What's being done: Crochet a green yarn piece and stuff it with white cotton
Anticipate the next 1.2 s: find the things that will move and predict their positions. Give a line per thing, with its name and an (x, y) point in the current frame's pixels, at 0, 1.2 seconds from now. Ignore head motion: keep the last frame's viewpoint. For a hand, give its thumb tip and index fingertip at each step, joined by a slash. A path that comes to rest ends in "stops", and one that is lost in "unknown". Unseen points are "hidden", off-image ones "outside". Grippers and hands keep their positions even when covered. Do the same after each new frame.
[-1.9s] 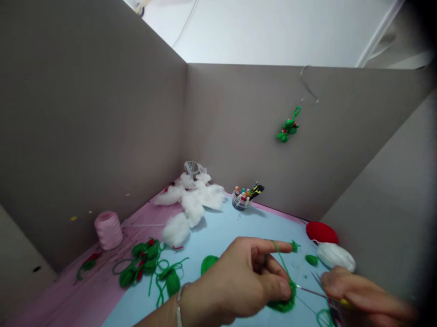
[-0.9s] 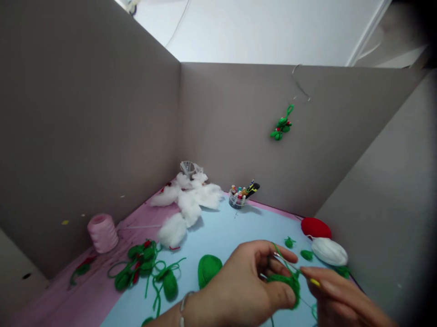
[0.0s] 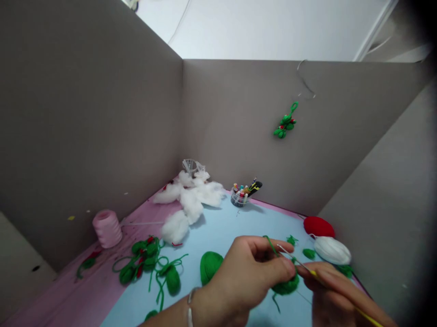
yellow-handled crochet hook: (314, 274) (328, 275)
green crochet piece: (287, 282) (275, 286)
left hand: (315, 272)/(295, 249) (299, 282)/(288, 248)
right hand: (325, 295)/(317, 275) (351, 285)/(333, 272)

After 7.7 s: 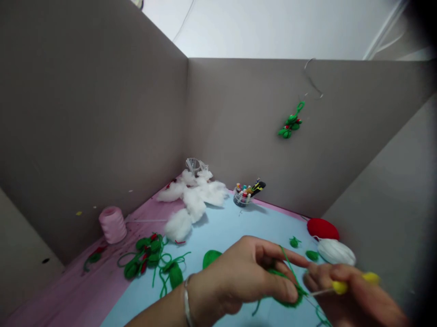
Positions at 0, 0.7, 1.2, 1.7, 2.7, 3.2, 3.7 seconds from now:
yellow-handled crochet hook: hidden (322, 279) (322, 276) (333, 286) (329, 289) (327, 291) hidden
green crochet piece: (290, 292) (291, 278) (289, 272) (290, 270) (282, 266) (300, 291) (295, 286)
left hand: (311, 309)/(315, 270) (326, 296)/(309, 260) (309, 280)/(298, 253) (281, 256)/(294, 251) (283, 264)/(277, 222) (310, 301)/(292, 242) (301, 291)/(292, 240)

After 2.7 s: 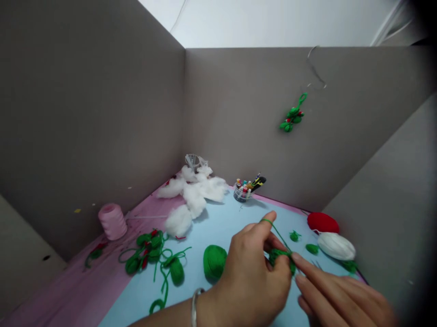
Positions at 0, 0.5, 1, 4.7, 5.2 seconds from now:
green crochet piece: (283, 260) (300, 284) (295, 280) (276, 290) (279, 275)
left hand: (283, 258)/(277, 216) (311, 294)/(292, 236) (302, 284)/(292, 234) (300, 294)/(325, 275) (303, 291)/(310, 260)
right hand: (302, 292)/(291, 282) (338, 310)/(335, 291) unknown

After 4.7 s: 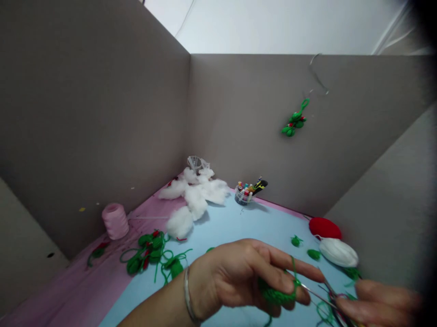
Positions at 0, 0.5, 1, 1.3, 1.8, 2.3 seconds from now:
yellow-handled crochet hook: hidden hidden (334, 287) (325, 269) (339, 276) hidden
green crochet piece: (278, 293) (281, 279) (300, 292) (294, 280) (287, 267) (288, 271)
left hand: (301, 297)/(327, 279) (305, 295)/(312, 265) (353, 326)/(313, 288) (310, 286)/(303, 266) (287, 269)/(299, 256) (284, 269)/(297, 258)

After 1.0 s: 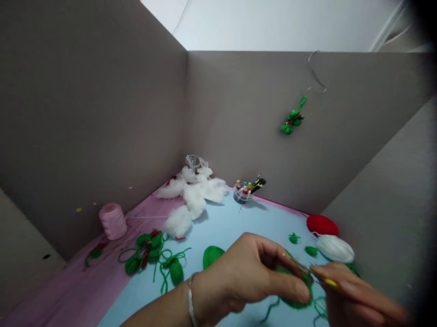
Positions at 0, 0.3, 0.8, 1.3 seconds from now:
yellow-handled crochet hook: (331, 283) (323, 266) (336, 273) hidden
green crochet piece: (298, 289) (291, 277) (285, 265) (286, 268)
left hand: (350, 323)/(310, 285) (308, 283)/(301, 263) (285, 267)/(297, 254) (282, 267)/(294, 256)
right hand: (356, 311)/(339, 291) (339, 280)/(326, 267) (354, 286)/(342, 272) unknown

